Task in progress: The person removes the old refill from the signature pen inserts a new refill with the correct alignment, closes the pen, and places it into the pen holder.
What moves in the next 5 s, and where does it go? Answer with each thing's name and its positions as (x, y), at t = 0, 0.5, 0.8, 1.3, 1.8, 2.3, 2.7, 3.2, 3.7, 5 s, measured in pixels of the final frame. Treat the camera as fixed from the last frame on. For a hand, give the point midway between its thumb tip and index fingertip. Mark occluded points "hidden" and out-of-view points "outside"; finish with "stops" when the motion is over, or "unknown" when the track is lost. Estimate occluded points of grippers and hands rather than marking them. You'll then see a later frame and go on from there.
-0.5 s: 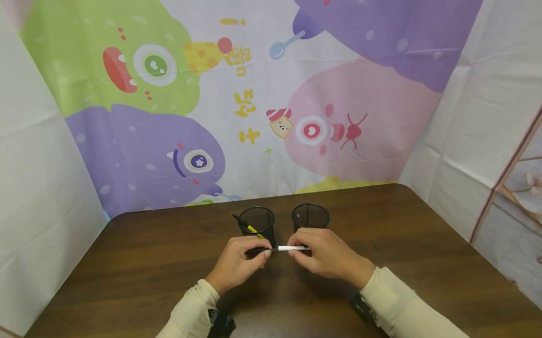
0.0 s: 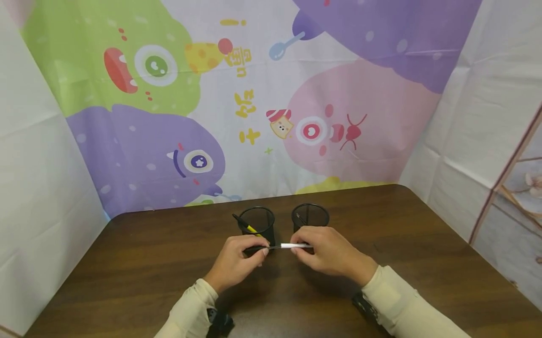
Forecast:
white pen barrel: (296, 245) (296, 245) (297, 244) (298, 245) (298, 245) (299, 246) (297, 251) (296, 255) (296, 259) (300, 266)
right hand: (289, 244) (289, 244) (291, 243) (292, 244) (293, 243) (293, 245) (293, 251) (293, 254) (293, 259) (299, 266)

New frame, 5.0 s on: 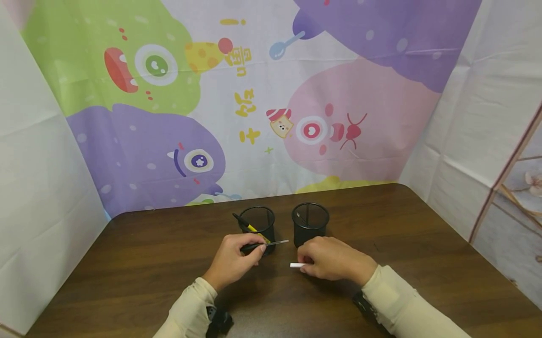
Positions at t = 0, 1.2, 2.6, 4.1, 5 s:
right hand: (299, 264) (305, 266) (302, 264) (292, 248) (286, 249)

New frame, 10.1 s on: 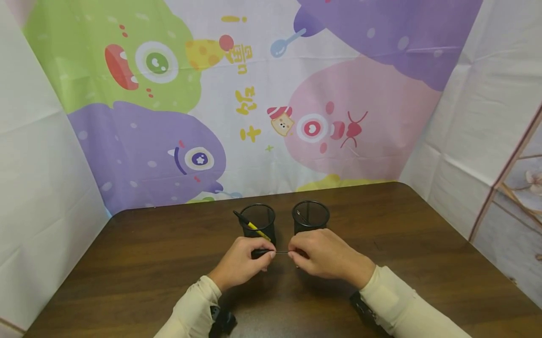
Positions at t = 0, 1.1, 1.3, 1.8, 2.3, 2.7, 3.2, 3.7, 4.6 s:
black pen grip section: (262, 253) (261, 251) (261, 251) (258, 250) (256, 248) (255, 248) (254, 247) stops
left hand: (273, 249) (273, 248) (273, 248) (269, 246) (268, 246) (267, 245) (266, 243) stops

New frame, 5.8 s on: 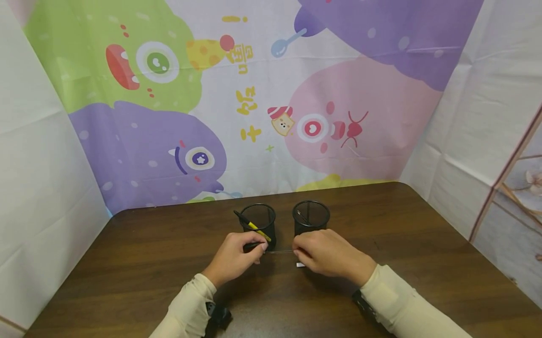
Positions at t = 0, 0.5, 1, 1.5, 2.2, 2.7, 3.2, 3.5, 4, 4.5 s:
thin pen refill: (281, 252) (281, 254) (281, 257) (283, 259) stops

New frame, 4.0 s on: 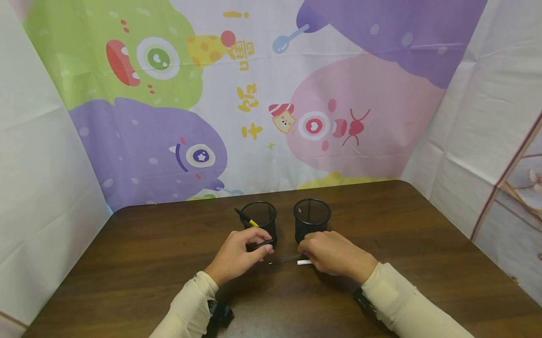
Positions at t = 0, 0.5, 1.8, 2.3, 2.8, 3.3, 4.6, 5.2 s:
right hand: (300, 250) (300, 250) (298, 250) (298, 243) (298, 234) (298, 228) stops

